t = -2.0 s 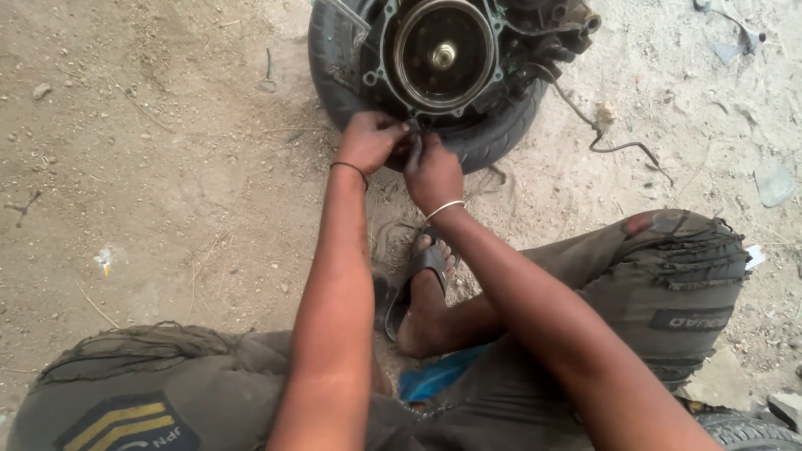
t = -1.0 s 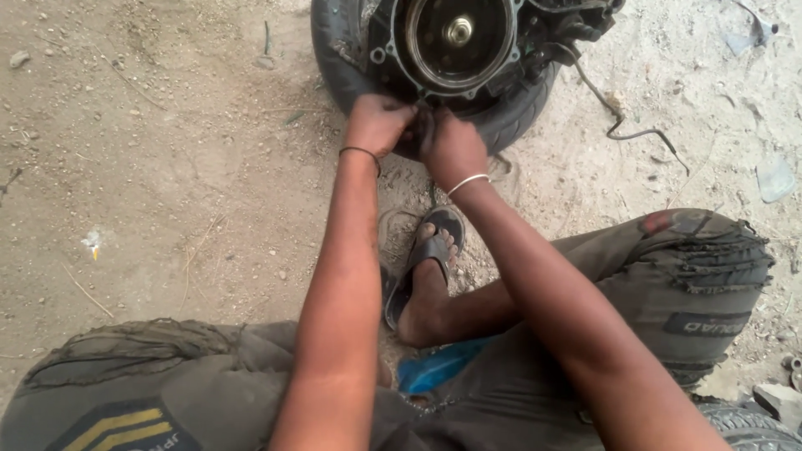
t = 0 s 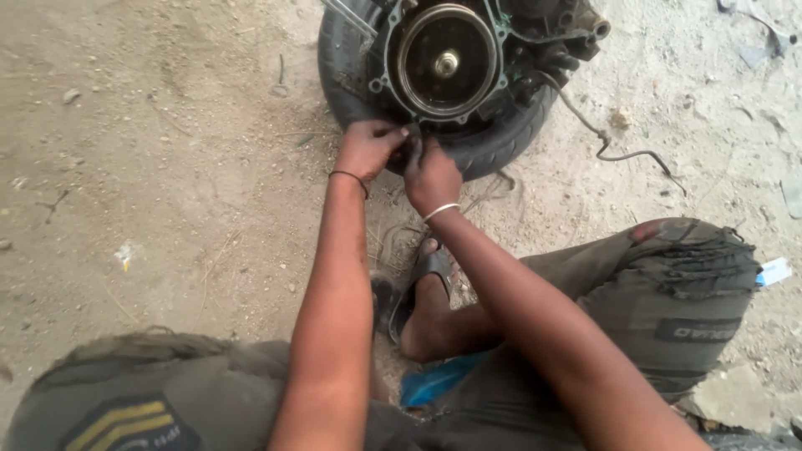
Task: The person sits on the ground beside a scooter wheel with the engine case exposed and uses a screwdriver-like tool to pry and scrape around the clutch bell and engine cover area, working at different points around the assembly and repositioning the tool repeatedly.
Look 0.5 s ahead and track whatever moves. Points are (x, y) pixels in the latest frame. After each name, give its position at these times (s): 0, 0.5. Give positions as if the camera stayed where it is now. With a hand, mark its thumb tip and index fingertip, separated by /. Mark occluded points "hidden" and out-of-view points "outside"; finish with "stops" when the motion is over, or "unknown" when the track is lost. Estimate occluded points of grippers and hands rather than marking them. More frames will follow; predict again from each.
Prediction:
left hand: (405, 128)/(404, 133) (374, 141)/(376, 144)
right hand: (415, 139)/(418, 140) (384, 153)/(387, 156)

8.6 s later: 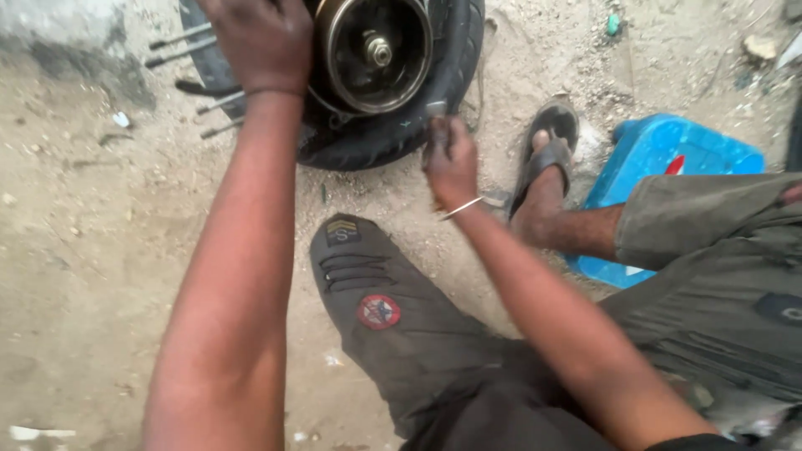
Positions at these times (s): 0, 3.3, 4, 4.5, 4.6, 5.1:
flat metal scraper blade with orange end: (437, 144) (442, 198) (381, 170) (376, 202) (385, 178) (377, 160)
left hand: outside (261, 6)/(275, 30) outside outside outside/(278, 1) outside/(289, 8)
right hand: (434, 124)/(425, 132) (448, 216)/(408, 174) (377, 173)/(344, 151) (370, 206)/(340, 188) (372, 181)/(355, 163) (364, 164)/(352, 147)

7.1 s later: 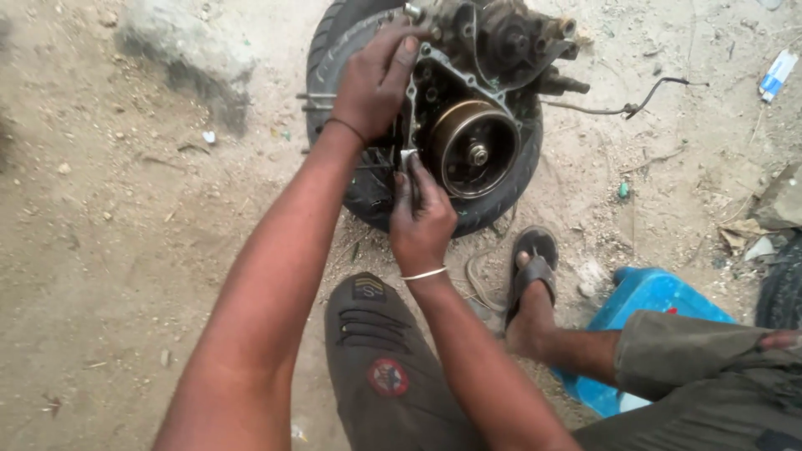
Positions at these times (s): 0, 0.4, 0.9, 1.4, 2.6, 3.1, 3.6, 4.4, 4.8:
flat metal scraper blade with orange end: (412, 185) (430, 218) (459, 224) (452, 217) (420, 227) (432, 230) (505, 190) (504, 191) (525, 221)
left hand: (416, 37)/(430, 28) (414, 30)/(415, 34) (410, 31)/(397, 61) (409, 33)/(397, 51) (407, 32)/(421, 22) (411, 31)/(425, 20) (398, 28)/(410, 23) (423, 204)/(421, 202) (435, 185)/(439, 196)
right hand: (402, 177)/(411, 155) (425, 212)/(428, 190) (449, 225)/(449, 210) (449, 221)/(445, 201) (440, 193)/(446, 192) (470, 197)/(471, 201) (493, 195)/(493, 170) (479, 189)/(469, 179) (493, 231)/(486, 225)

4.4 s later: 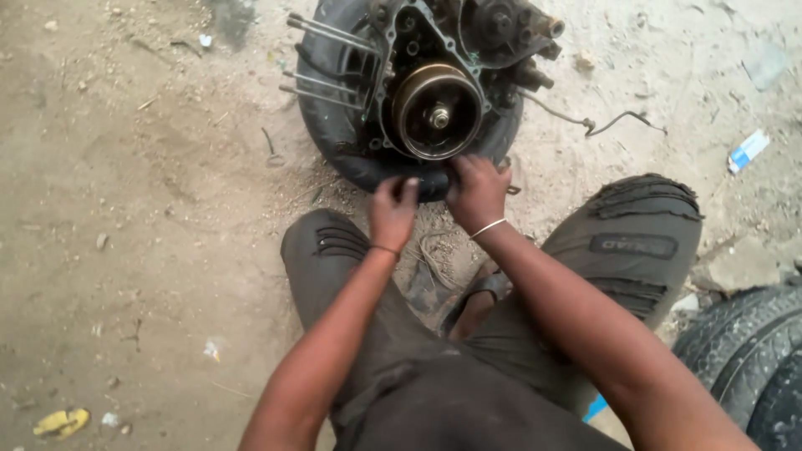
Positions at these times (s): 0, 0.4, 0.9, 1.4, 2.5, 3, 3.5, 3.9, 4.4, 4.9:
flat metal scraper blade with orange end: (479, 179) (491, 206) (492, 208) (493, 212) (494, 210) (476, 193) (477, 162) (477, 163) (475, 168) (472, 167)
left hand: (406, 175)/(404, 176) (420, 163)/(421, 175) (431, 164)/(424, 175) (421, 163)/(426, 175) (427, 177)/(425, 177) (436, 178)/(423, 184) (452, 164)/(450, 167) (447, 173)/(455, 167) (456, 171)/(459, 167) (438, 182)/(440, 179)
right hand: (458, 173)/(451, 163) (463, 209)/(457, 205) (468, 214)/(461, 208) (476, 217)/(466, 208) (464, 206)/(465, 200) (465, 193)/(467, 184) (471, 162)/(476, 146) (472, 157)/(476, 144) (471, 159)/(472, 152) (459, 153)/(459, 155)

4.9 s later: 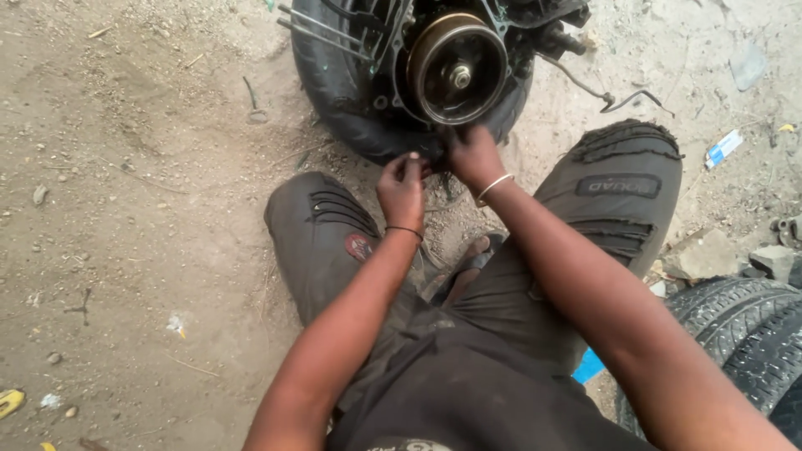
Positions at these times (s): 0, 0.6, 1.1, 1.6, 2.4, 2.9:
flat metal scraper blade with orange end: (454, 143) (456, 146) (462, 174) (433, 155) (448, 134) (457, 142)
left hand: (416, 155)/(417, 153) (423, 148)/(419, 140) (410, 143)/(415, 144) (405, 137)/(421, 148) (387, 139)/(400, 144) (383, 144)/(391, 142)
right hand: (443, 125)/(441, 129) (453, 136)/(450, 127) (460, 136)/(450, 137) (437, 109)/(426, 109) (449, 95)/(437, 99) (467, 102)/(449, 107)

